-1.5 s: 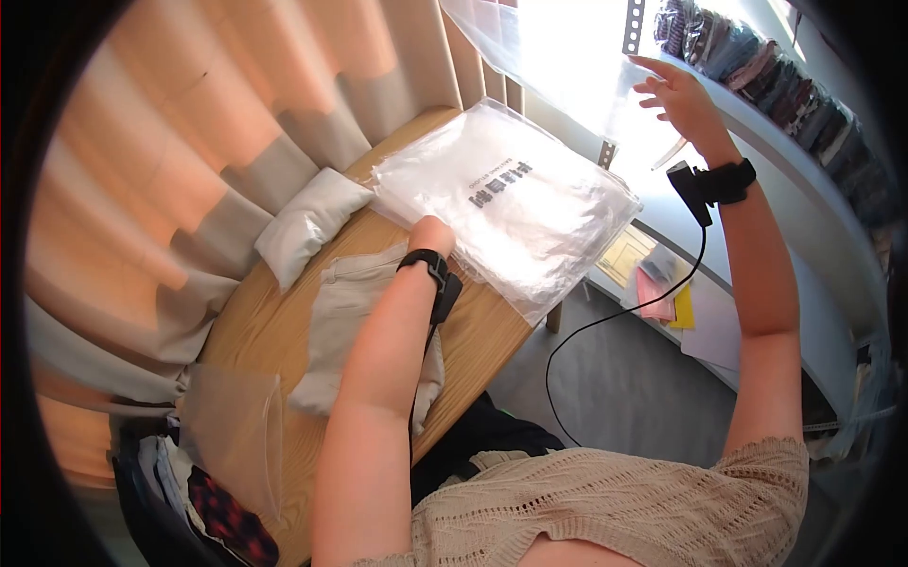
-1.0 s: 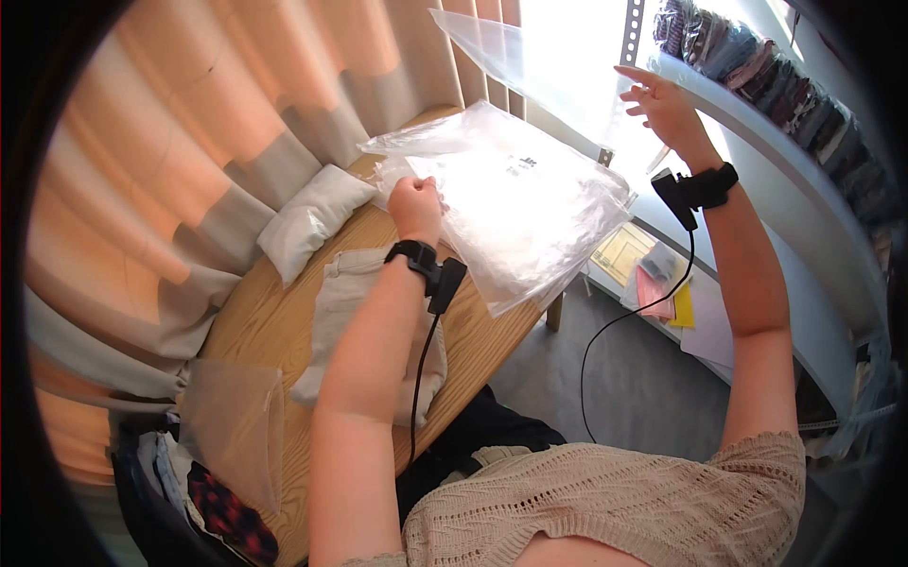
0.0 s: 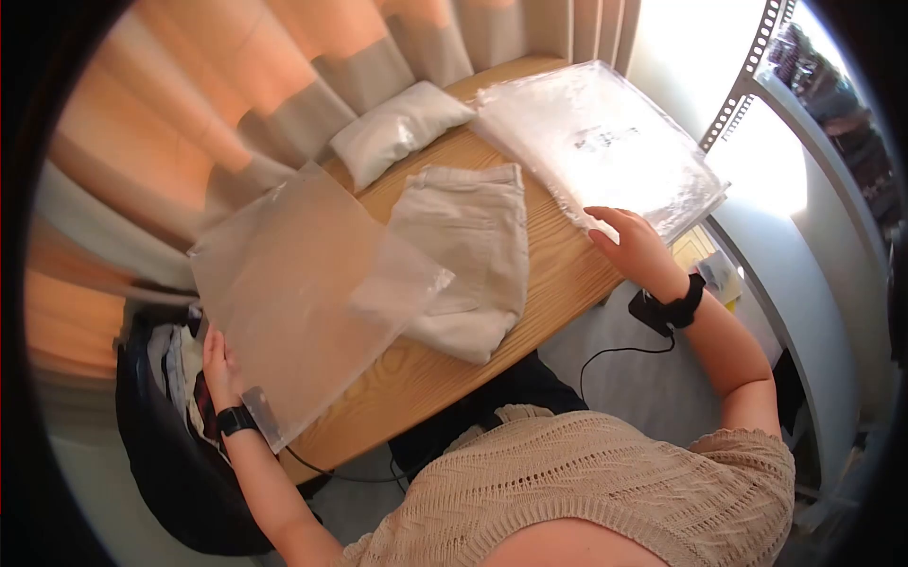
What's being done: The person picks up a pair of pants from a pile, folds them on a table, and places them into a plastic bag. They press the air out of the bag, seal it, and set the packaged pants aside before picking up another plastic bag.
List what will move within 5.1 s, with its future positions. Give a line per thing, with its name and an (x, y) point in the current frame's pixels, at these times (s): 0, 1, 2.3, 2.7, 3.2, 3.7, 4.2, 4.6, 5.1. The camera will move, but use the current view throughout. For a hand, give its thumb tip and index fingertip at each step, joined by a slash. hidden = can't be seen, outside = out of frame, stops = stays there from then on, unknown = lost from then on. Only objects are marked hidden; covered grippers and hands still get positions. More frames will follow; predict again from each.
folded beige pants: (461, 258) (484, 207) (406, 409) (397, 402) (373, 379) (334, 363) (319, 344) (299, 328) (281, 370)
clear plastic zip bag: (312, 298) (298, 327) (280, 329) (276, 337) (274, 328) (273, 329) (281, 333) (268, 339) (268, 377)
clear plastic bag with black print: (599, 149) (575, 159) stops
left hand: (216, 333)/(216, 320) (330, 431)/(321, 408) (305, 389)/(297, 350) (305, 409)/(309, 373) (309, 433)/(304, 395) (303, 435)/(273, 410) (313, 440)/(289, 416) (323, 427)/(285, 399) (333, 457)/(299, 422)
right hand: (592, 235)/(590, 208) (567, 182)/(544, 173) (426, 372)/(409, 354) (392, 353)/(389, 359) (372, 323)/(370, 333) (364, 325)/(359, 327) (341, 318)/(341, 297) (328, 298)/(327, 285) (297, 346)/(292, 344)

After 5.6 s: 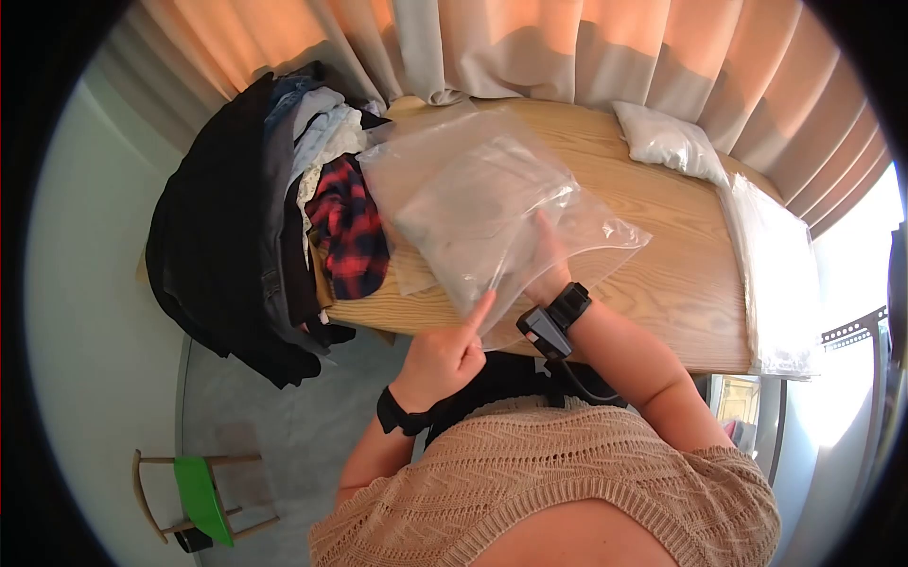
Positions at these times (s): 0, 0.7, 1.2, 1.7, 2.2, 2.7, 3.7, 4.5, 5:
folded beige pants: (480, 213) (523, 192) (512, 173) (523, 171) (518, 173) (532, 179) (550, 193) (550, 228) (577, 243)
clear plastic zip bag: (497, 220) (540, 239) (540, 238) (549, 234) (551, 242) (549, 250) (559, 268) (556, 292) (578, 263)
left hand: (471, 345)/(488, 292) (477, 363)/(508, 318) (476, 373)/(510, 331) (478, 363)/(519, 325) (477, 319)/(473, 325) (466, 346)/(463, 370) (449, 349)/(467, 320) (463, 330)/(491, 314) (457, 265)/(474, 279)
right hand: (531, 213)/(508, 214) (541, 209)/(524, 206) (521, 187)/(511, 187) (552, 171)/(541, 171) (587, 174)/(572, 179) (696, 316)/(684, 323) (670, 358)/(660, 335) (654, 308)/(625, 288) (696, 307)/(689, 280)

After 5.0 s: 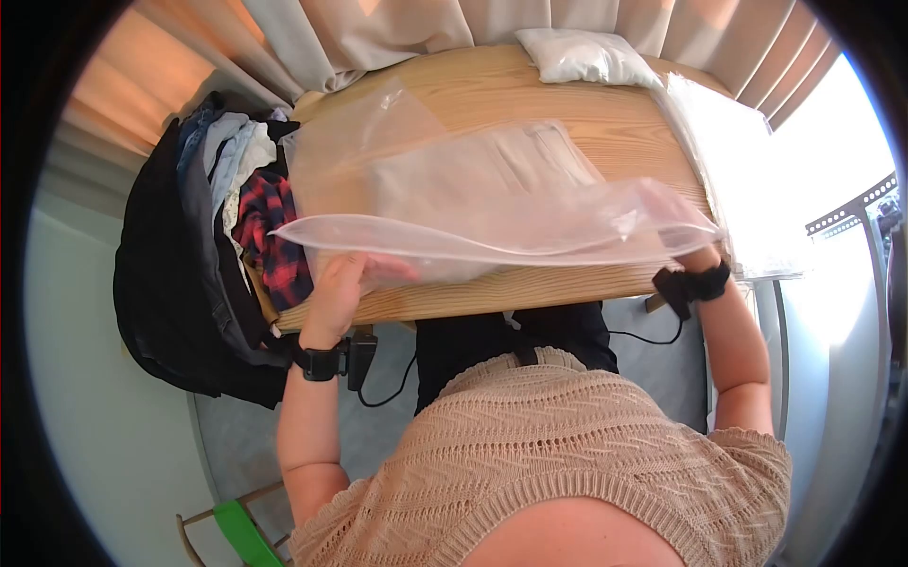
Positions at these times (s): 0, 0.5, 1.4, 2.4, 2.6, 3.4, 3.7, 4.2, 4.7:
folded beige pants: (482, 184) (498, 215) (522, 234) (513, 231) (511, 231) (513, 208) (521, 207) (518, 207) (528, 212)
clear plastic zip bag: (490, 206) (502, 213) (527, 229) (513, 227) (514, 227) (515, 206) (521, 203) (518, 202) (529, 206)
left hand: (360, 246)/(386, 254) (370, 239)/(392, 269) (398, 267)/(408, 288) (473, 258)/(479, 202) (394, 212)/(374, 193) (381, 208)/(387, 218) (497, 254)/(510, 194) (495, 251)/(507, 197) (494, 248)/(504, 203)
right hand: (640, 220)/(625, 191) (631, 211)/(623, 246) (648, 254)/(649, 253) (593, 218)/(588, 169) (624, 189)/(641, 165) (572, 241)/(564, 206) (560, 226)/(557, 188) (569, 228)/(563, 191) (594, 227)/(578, 195)

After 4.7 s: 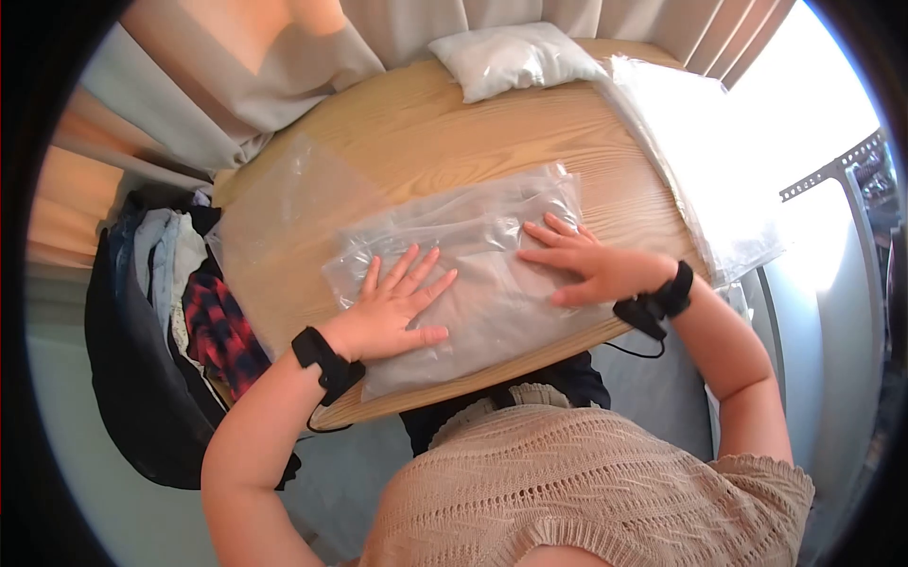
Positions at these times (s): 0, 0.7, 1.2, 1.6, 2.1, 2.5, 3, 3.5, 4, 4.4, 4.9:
folded beige pants: (475, 291) (507, 294) (499, 281) (484, 282) (468, 277) (476, 292) (480, 273) (434, 169) (468, 238) (481, 295) (479, 286)
clear plastic zip bag: (475, 283) (507, 289) (499, 275) (484, 277) (470, 271) (476, 287) (479, 268) (434, 165) (468, 238) (481, 295) (478, 285)
left hand: (446, 339)/(448, 276) (554, 168)/(547, 157) (548, 168)/(538, 169) (412, 214)/(399, 221) (316, 258)/(313, 241) (416, 408)/(404, 360) (354, 347)/(351, 308) (290, 204)/(304, 185) (335, 258)/(344, 256) (420, 336)/(394, 255) unknown
right hand: (554, 294)/(530, 253) (570, 170)/(563, 177) (568, 169)/(559, 174) (572, 168)/(562, 173) (578, 166)/(567, 169) (620, 328)/(603, 291) (607, 289)/(624, 228) (557, 184)/(546, 153) (599, 185)/(581, 203) (563, 294)/(545, 237) unknown

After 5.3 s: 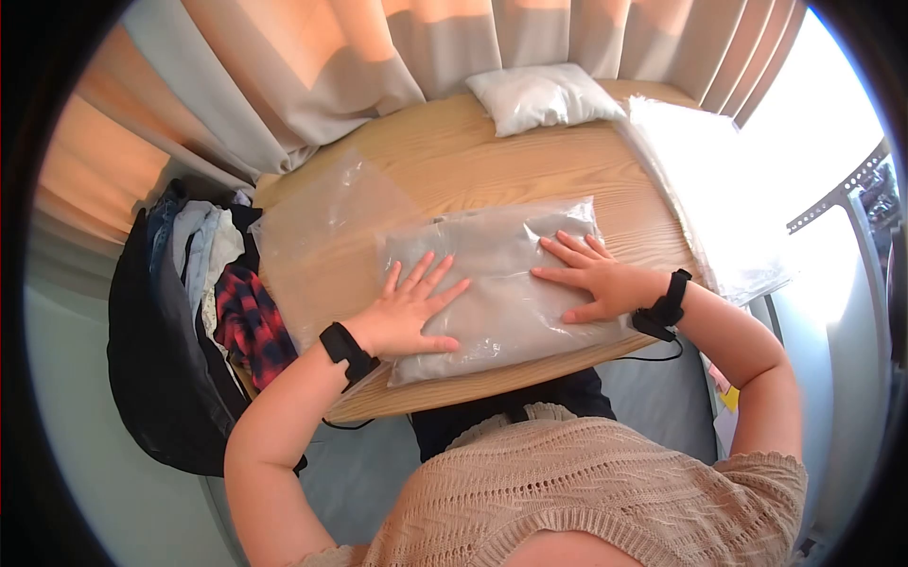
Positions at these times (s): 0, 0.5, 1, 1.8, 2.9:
folded beige pants: (499, 291) (498, 295) (500, 292) (536, 277) (544, 76)
clear plastic zip bag: (499, 289) (498, 295) (500, 292) (536, 277) (544, 76)
left hand: (455, 345)/(458, 280) (381, 298)/(387, 298) (410, 299)/(407, 279) (396, 357)/(404, 359) (397, 388)/(398, 393)
right hand: (568, 310)/(543, 271) (595, 326)/(611, 287) (597, 316)/(620, 277) (595, 247)/(574, 238) (564, 101)/(558, 105)

